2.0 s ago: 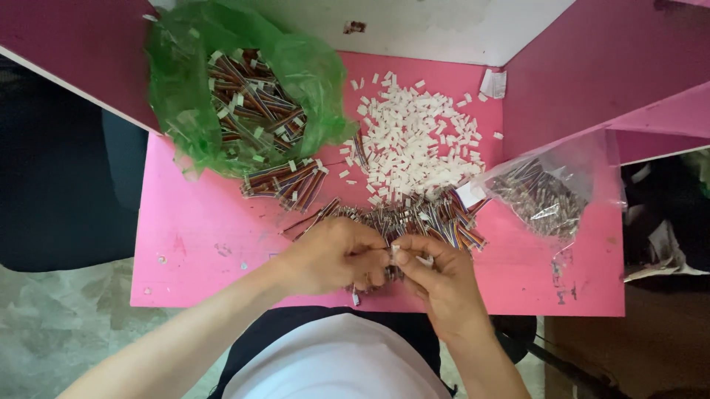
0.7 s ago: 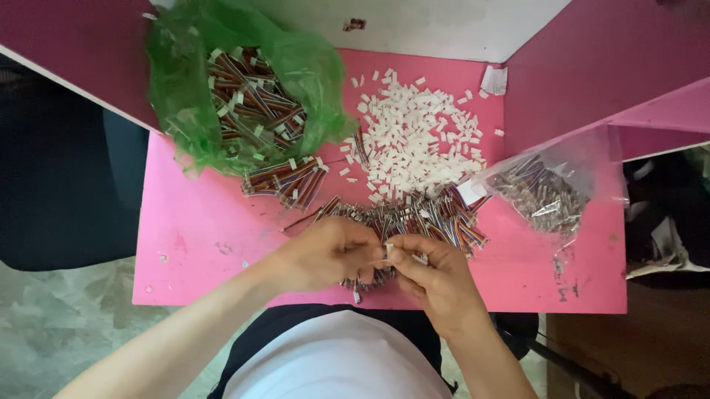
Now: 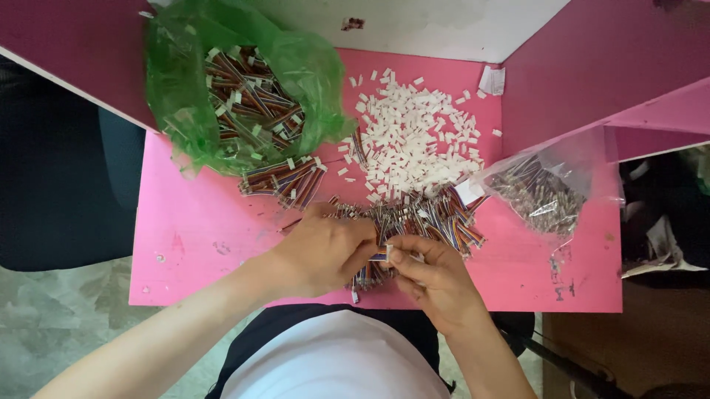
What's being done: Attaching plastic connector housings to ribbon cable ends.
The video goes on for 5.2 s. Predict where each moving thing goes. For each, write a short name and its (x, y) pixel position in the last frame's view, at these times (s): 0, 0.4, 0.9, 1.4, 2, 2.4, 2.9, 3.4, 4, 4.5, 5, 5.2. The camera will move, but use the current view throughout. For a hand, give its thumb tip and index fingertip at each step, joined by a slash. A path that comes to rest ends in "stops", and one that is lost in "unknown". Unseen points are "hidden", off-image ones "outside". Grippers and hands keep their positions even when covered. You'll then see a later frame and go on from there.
multicolored ribbon cable: (376, 256) (373, 252) (366, 240) hidden hidden hidden hidden hidden hidden hidden hidden hidden
white plastic connector housing: (389, 253) (387, 250) (378, 242) hidden hidden hidden hidden hidden hidden hidden hidden hidden
multicolored ribbon cable: hidden hidden hidden (444, 248) (439, 239) (432, 245) (418, 239) (435, 220) (424, 232) (418, 291) (410, 286) (407, 280)
left hand: (368, 252)/(363, 251) (369, 253)/(363, 254) (362, 241)/(358, 238) (349, 214)/(350, 180) (432, 239)/(438, 239) (436, 242)/(435, 243) (417, 231)/(409, 228) (433, 230)/(437, 242) (437, 252)/(443, 248) (448, 271)/(455, 273) (435, 255)/(442, 262) (425, 255)/(436, 262)
right hand: (398, 254)/(390, 247) (395, 254)/(388, 247) (392, 247)/(385, 243) (449, 260)/(459, 251) (450, 250)/(443, 252) (434, 248)/(427, 257) (432, 188)/(437, 187) (446, 240)/(438, 232) (431, 266)/(424, 268) (443, 246)/(430, 244) (448, 242)/(431, 245) (463, 247)/(435, 235)

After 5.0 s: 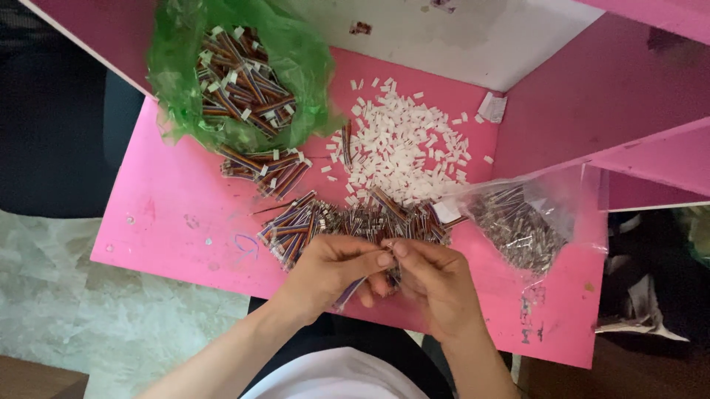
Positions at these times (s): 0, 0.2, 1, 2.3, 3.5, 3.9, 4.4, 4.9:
multicolored ribbon cable: (355, 286) (351, 278) (381, 276) (371, 269) (365, 269) (367, 266) (335, 215) hidden
white plastic connector housing: hidden (385, 248) (397, 273) (385, 270) (379, 268) (378, 264) (350, 215) hidden
left hand: (382, 257)/(391, 268) (373, 256)/(386, 267) (380, 279)/(391, 285) (372, 274)/(363, 288) (359, 259)/(357, 270) (362, 260)/(354, 259) (330, 216)/(341, 217) (372, 205)/(370, 199)
right hand: (404, 250)/(388, 250) (418, 258)/(393, 241) (404, 282)/(391, 273) (387, 278)/(384, 267) (386, 272)/(381, 260) (383, 270)/(378, 259) (390, 251)/(382, 246) (407, 251)/(393, 252)

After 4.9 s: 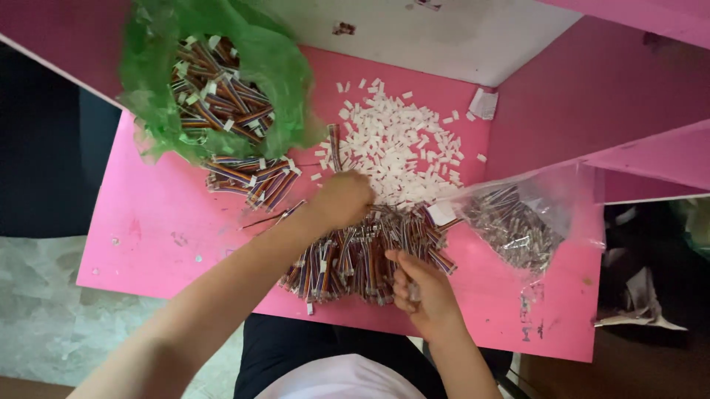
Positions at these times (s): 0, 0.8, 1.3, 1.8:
multicolored ribbon cable: (375, 207) (366, 248) (365, 293) (381, 245)
handful of white connector housings: (413, 292) hidden hidden (415, 271)
left hand: (367, 210)/(364, 204) (369, 228)/(385, 230) (386, 272)/(394, 281) (378, 249)/(386, 253)
right hand: (405, 256)/(391, 257) (371, 281)/(359, 285) (399, 251)/(387, 251) (405, 235)/(392, 233)

